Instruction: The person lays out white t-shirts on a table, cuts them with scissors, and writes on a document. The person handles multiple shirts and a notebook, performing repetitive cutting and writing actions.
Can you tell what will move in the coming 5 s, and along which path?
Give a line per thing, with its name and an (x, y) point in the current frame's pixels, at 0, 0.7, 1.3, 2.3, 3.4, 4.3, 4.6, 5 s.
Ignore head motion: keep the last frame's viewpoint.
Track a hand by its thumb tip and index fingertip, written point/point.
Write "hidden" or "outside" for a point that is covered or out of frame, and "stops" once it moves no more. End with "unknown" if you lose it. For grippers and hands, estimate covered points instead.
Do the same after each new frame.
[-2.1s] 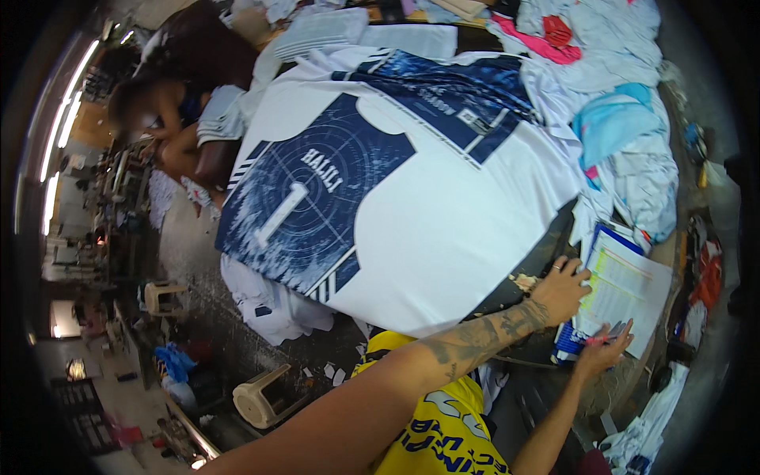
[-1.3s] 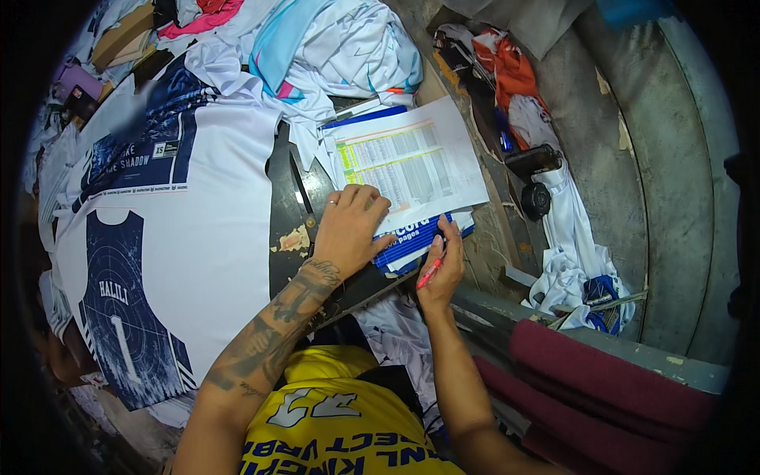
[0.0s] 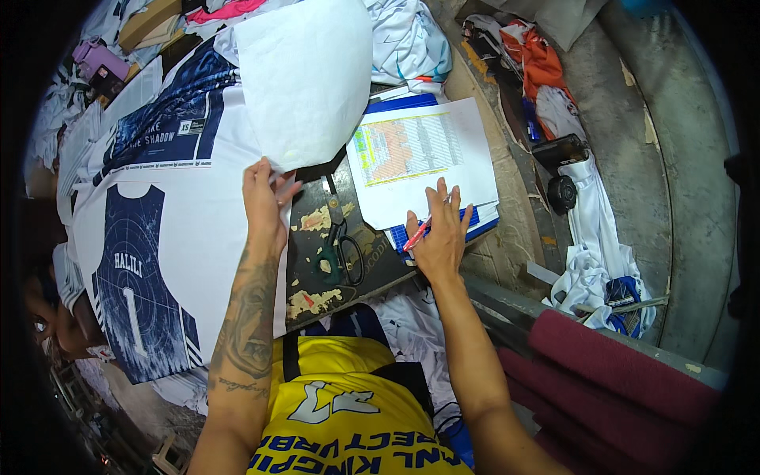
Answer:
red pen: (419, 233) (431, 239) (460, 213) (449, 202) (482, 197) (480, 195) (476, 195) (469, 193)
printed paper page with blank back: (305, 81) (299, 123) stops
left hand: (261, 162)/(269, 159) (374, 232)/(375, 183) (370, 245)/(383, 188) (364, 247)/(379, 190) unknown
right hand: (412, 216)/(432, 190) (424, 222)/(445, 197) (437, 188)/(433, 177) (425, 183)/(429, 175) (467, 169)/(470, 165) (467, 168)/(468, 163) (460, 170)/(459, 166) (451, 171)/(448, 169)

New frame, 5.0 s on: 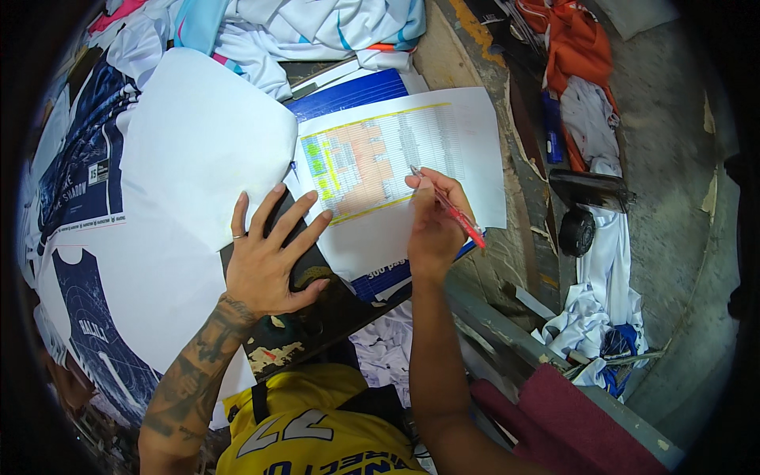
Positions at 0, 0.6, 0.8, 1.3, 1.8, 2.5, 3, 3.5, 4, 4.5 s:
red pen: (449, 208) (401, 207) (396, 206) (386, 210) (418, 240) (412, 182) stops
white fabric with navy jersey print: (128, 267) (128, 267) (128, 267) (128, 267) (128, 267) (130, 278) (115, 278) (96, 299) (115, 271) (104, 302)
large dark scissors: hidden hidden hidden hidden hidden (276, 288) (276, 288) (276, 288) (301, 277) (321, 269)
left hand: (320, 281)/(327, 216) (320, 284)/(332, 219) (321, 284)/(334, 220) (325, 279)/(333, 218) (328, 275)/(334, 214) (177, 335)/(146, 314) (145, 392)/(131, 394) (92, 343)/(76, 343) (61, 235)/(47, 237) (192, 399)/(179, 394)
right hand: (424, 181)/(420, 174) (348, 194)/(348, 194) (346, 192)/(346, 194) (336, 196)/(341, 191) (394, 206)/(394, 194) (409, 205)/(423, 212) (193, 345)/(175, 300) (160, 277)/(140, 232) (146, 217)/(141, 163) (321, 298)/(332, 267)

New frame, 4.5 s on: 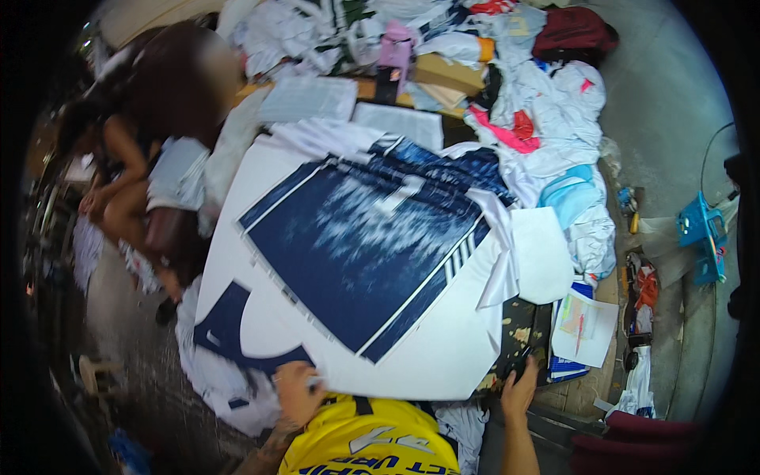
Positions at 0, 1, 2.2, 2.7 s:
white fabric with navy jersey print: (362, 261) (360, 307) (362, 257) (366, 252)
large dark scissors: (522, 356) (510, 435) (425, 304) (470, 275)
left hand: (325, 388)/(314, 375) (371, 396)/(367, 394) (284, 231)/(255, 200) (308, 185)/(279, 164)
right hand: (510, 372)/(531, 356) (498, 458)/(501, 443) (415, 343)/(420, 354) (457, 308)/(464, 319)

